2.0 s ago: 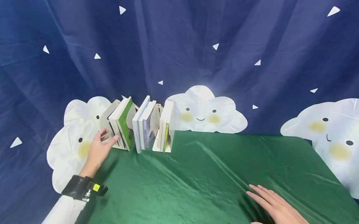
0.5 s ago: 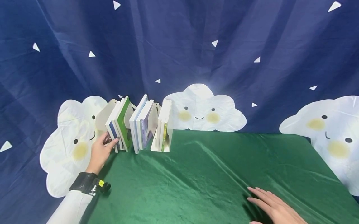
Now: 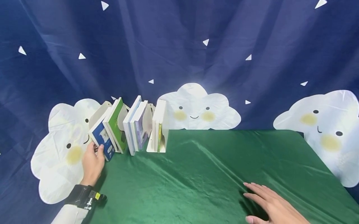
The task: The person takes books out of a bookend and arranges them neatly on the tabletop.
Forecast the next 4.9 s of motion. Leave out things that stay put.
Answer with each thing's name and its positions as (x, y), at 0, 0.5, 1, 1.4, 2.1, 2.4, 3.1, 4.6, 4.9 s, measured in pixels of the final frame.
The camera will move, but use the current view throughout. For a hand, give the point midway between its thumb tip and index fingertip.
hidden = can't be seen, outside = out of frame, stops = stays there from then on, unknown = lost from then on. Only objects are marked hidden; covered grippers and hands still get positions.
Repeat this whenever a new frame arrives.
blue book with white cartoon panel: (103, 136) (91, 145) (84, 153) (137, 169) (184, 179) (183, 178) (186, 139) (180, 145) (181, 146)
left hand: (98, 144) (75, 151) (61, 162) (113, 165) (162, 170) (162, 168) (109, 141) (113, 136) (111, 138)
right hand: (246, 206) (244, 199) (240, 189) (228, 186) (197, 181) (197, 176) (196, 138) (191, 148) (195, 149)

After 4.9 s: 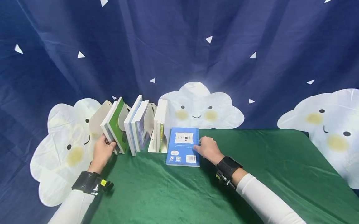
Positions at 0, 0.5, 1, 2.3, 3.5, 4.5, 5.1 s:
white and lavender book with red deer: (109, 127) (105, 136) (96, 148) (182, 186) (217, 146) stops
left hand: (112, 139) (106, 145) (88, 163) (162, 187) (140, 160) (114, 131) (116, 131)
right hand: (197, 150) (207, 152) (211, 163) (199, 185) (228, 142) (225, 141) (225, 145)

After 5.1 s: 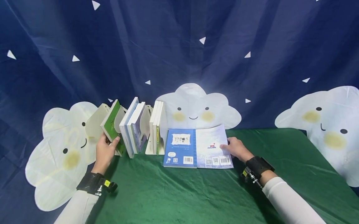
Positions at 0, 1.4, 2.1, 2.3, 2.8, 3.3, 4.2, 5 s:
red Sherlock Holmes book: (108, 128) (105, 147) (89, 157) (100, 163) (155, 182) (184, 195) (236, 153) (256, 142)
left hand: (113, 133) (102, 150) (77, 171) (88, 173) (139, 183) (167, 191) (136, 153) (93, 135)
right hand: (222, 146) (227, 149) (219, 165) (215, 169) (203, 181) (201, 192) (249, 150) (267, 137)

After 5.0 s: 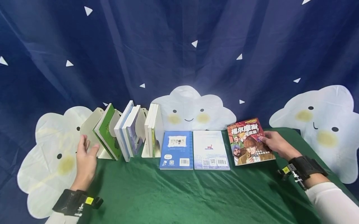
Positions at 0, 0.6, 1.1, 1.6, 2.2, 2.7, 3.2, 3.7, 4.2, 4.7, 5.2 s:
red Sherlock Holmes book: (250, 142) (245, 147) (243, 147) stops
green book: (109, 131) (109, 131) (109, 131) (108, 131) (105, 135) (102, 146) (97, 154) (100, 167) (130, 177) (161, 184) (183, 188)
left hand: (88, 139) (104, 139) (107, 143) (109, 142) (104, 147) (96, 155) (89, 167) (89, 175) (115, 185) (145, 189) (166, 191)
right hand: (261, 137) (254, 141) (253, 143) (254, 149) (254, 147) (236, 156) (225, 168) (221, 170) (210, 174) (200, 181) (200, 185)

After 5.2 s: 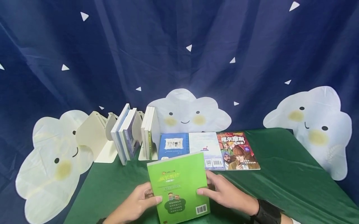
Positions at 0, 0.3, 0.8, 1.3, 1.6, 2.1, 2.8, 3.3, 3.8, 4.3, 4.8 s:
green book: (180, 188) (185, 189) (203, 178) (243, 145) (263, 133) (276, 137) (272, 143) (271, 145) (269, 148) stops
left hand: (163, 192) (168, 190) (168, 182) (142, 161) (127, 155) (114, 150) (115, 146) (117, 145) stops
right hand: (197, 185) (200, 180) (219, 169) (261, 141) (280, 132) (292, 133) (284, 137) (283, 138) (283, 148) (285, 146) (275, 143)

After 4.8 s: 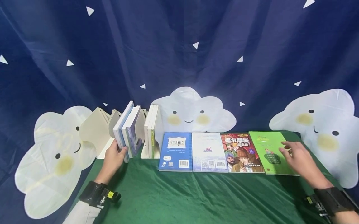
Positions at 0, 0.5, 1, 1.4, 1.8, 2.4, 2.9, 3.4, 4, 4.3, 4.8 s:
light blue book with white border: (122, 131) (120, 133) (112, 141) (105, 149) (98, 157) (137, 171) (177, 185) (198, 193) (214, 194) (244, 187) (296, 189)
left hand: (123, 143) (119, 145) (106, 155) (95, 165) (87, 171) (122, 183) (160, 188) (179, 194) (188, 196) (176, 184) (153, 172)
right hand: (282, 147) (260, 165) (250, 171) (244, 176) (241, 177) (234, 184) (224, 187) (221, 190) (237, 189) (269, 183) (316, 181)

